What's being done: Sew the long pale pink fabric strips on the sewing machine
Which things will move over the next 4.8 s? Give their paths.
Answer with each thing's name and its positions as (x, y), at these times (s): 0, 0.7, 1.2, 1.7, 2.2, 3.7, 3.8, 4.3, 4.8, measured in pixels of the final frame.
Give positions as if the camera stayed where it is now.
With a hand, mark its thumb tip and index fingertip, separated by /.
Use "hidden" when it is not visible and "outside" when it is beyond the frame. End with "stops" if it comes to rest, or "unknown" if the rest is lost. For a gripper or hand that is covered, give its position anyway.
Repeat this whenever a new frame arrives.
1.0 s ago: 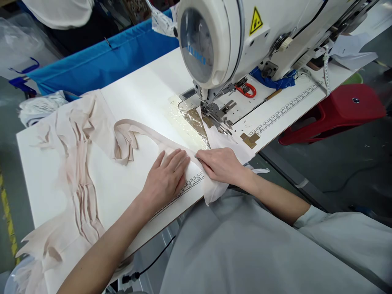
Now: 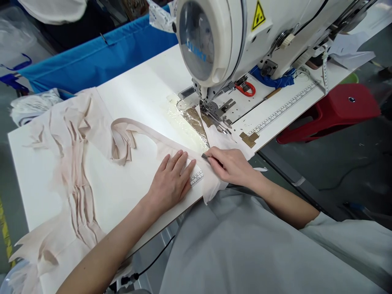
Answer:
long pale pink fabric strip: (167, 145) (169, 145) (162, 139) (161, 140) (161, 139) (164, 140) stops
small flat metal tool: (205, 156) (214, 164) (193, 151) (186, 150) (195, 152) (203, 157) (202, 158) (207, 157) (205, 159)
left hand: (187, 177)/(195, 162) (187, 177)/(195, 163) (181, 173)/(190, 158) (183, 172)/(188, 158) (185, 174)/(190, 160) (189, 178)/(199, 163) (189, 178)/(198, 163) (188, 179)/(199, 164) (191, 179)/(201, 165)
right hand: (211, 159)/(207, 159) (220, 166)/(218, 171) (197, 154)/(193, 154) (190, 153)/(188, 153) (200, 154)/(194, 152) (208, 160)/(202, 161) (208, 161)/(203, 162) (214, 158)/(208, 159) (212, 164)/(206, 165)

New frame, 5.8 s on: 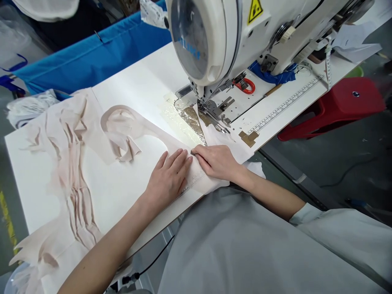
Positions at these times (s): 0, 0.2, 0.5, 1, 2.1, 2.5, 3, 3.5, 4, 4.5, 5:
long pale pink fabric strip: (163, 138) (163, 138) (163, 138) (162, 142) (163, 143) (163, 143) (163, 144) (164, 144) (164, 144) (159, 145) (159, 145)
small flat metal tool: (194, 152) (193, 153) (207, 158) (196, 153) (199, 154) (191, 153) (199, 152) (197, 156) (210, 160) (192, 152) (199, 156)
right hand: (198, 156)/(194, 155) (198, 156)/(194, 157) (214, 162)/(209, 164) (200, 157)/(195, 156) (204, 156)/(198, 155) (196, 156)/(192, 155) (204, 154)/(199, 156) (202, 159)/(197, 158) (216, 163)/(211, 165) (198, 154)/(193, 154) (206, 160)/(203, 163)

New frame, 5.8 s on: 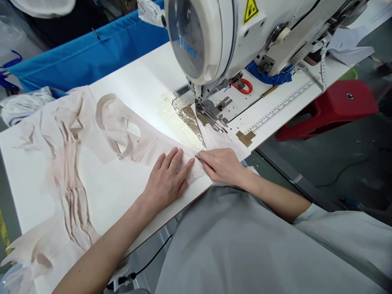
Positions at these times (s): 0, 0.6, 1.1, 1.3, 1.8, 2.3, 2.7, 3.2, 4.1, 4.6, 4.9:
long pale pink fabric strip: (159, 146) (161, 148) (160, 148) (161, 147) (161, 147) (161, 147) (159, 142) (158, 144) (159, 144) (161, 143) (165, 141)
small flat metal tool: (197, 156) (203, 157) (201, 158) (213, 164) (204, 155) (205, 159) (202, 155) (193, 152) (200, 155) (212, 160) (198, 154)
right hand: (206, 161)/(202, 163) (208, 160)/(203, 161) (209, 163)/(206, 166) (219, 167)/(216, 170) (209, 159)/(203, 158) (213, 163)/(209, 166) (209, 160)/(206, 161) (198, 155)/(195, 155) (205, 158)/(200, 157) (218, 164)/(215, 168) (206, 159)/(202, 160)

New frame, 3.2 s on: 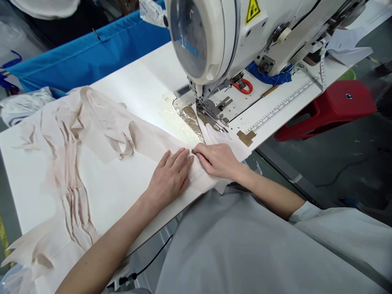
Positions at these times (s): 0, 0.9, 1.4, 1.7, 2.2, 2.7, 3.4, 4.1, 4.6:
long pale pink fabric strip: (159, 144) (160, 144) (162, 143) (166, 140) (165, 142) (165, 140) (168, 145) stops
small flat metal tool: (194, 152) (201, 155) (213, 160) (199, 154) (197, 152) (205, 156) (207, 157) (204, 155) (214, 161)
left hand: (187, 172)/(192, 159) (188, 174)/(196, 160) (187, 174)/(196, 160) (185, 171)/(194, 158) (188, 171)/(195, 159) (188, 171)/(195, 158) (190, 173)/(198, 160) (193, 175)/(201, 161) (193, 175)/(201, 161)
right hand: (200, 154)/(196, 154) (206, 157)/(201, 156) (219, 163)/(216, 167) (207, 158)/(203, 159) (201, 156)/(197, 156) (212, 160)/(210, 162) (213, 161)/(211, 164) (210, 158)/(205, 157) (220, 165)/(218, 168)

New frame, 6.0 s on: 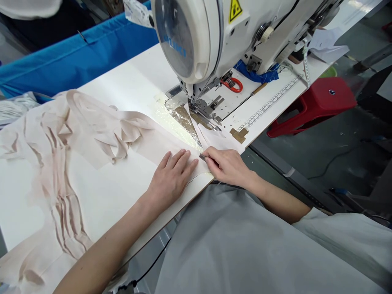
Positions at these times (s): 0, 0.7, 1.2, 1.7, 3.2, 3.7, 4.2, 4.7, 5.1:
long pale pink fabric strip: (160, 145) (161, 145) (151, 145) (152, 145) (152, 146) (152, 146) (152, 146) (155, 148) (155, 148)
small flat metal tool: (203, 156) (214, 164) (184, 152) (183, 152) (191, 149) (189, 156) (199, 161) (196, 155) (189, 154)
left hand: (184, 172)/(195, 161) (183, 172)/(195, 162) (172, 174)/(181, 159) (174, 175)/(182, 160) (174, 175)/(182, 159) (176, 177)/(185, 161) (176, 176)/(185, 161) (180, 180)/(192, 164) (181, 180)/(191, 164)
right hand: (209, 158)/(204, 157) (220, 167)/(218, 171) (188, 155)/(187, 157) (187, 155)/(185, 155) (195, 151)/(192, 153) (194, 157)/(189, 157) (204, 164)/(203, 168) (201, 158)/(196, 156) (194, 157)/(189, 156)

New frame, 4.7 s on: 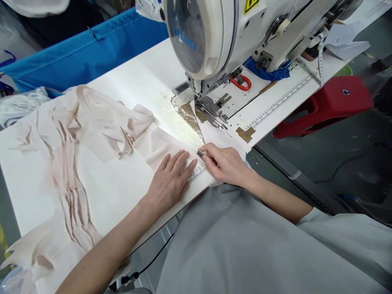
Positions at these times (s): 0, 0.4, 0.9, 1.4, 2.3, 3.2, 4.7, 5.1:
long pale pink fabric strip: (160, 145) (160, 144) (160, 144) (160, 145) (162, 144) (165, 143) (201, 160) (173, 150)
small flat metal tool: (201, 153) (193, 152) (199, 150) (202, 156) (200, 156) (209, 161) (312, 198) (193, 153)
left hand: (184, 177)/(196, 162) (185, 177)/(195, 162) (186, 176)/(195, 161) (185, 176)/(196, 162) (184, 173)/(194, 159) (186, 167)/(193, 159) (153, 134)/(151, 135) (155, 152)/(158, 147)
right hand: (206, 156)/(200, 154) (199, 155)/(193, 154) (205, 152)/(199, 153) (208, 159)/(201, 158) (208, 160)/(203, 161) (215, 161)/(211, 162) (307, 197)/(303, 195) (198, 153)/(197, 154)

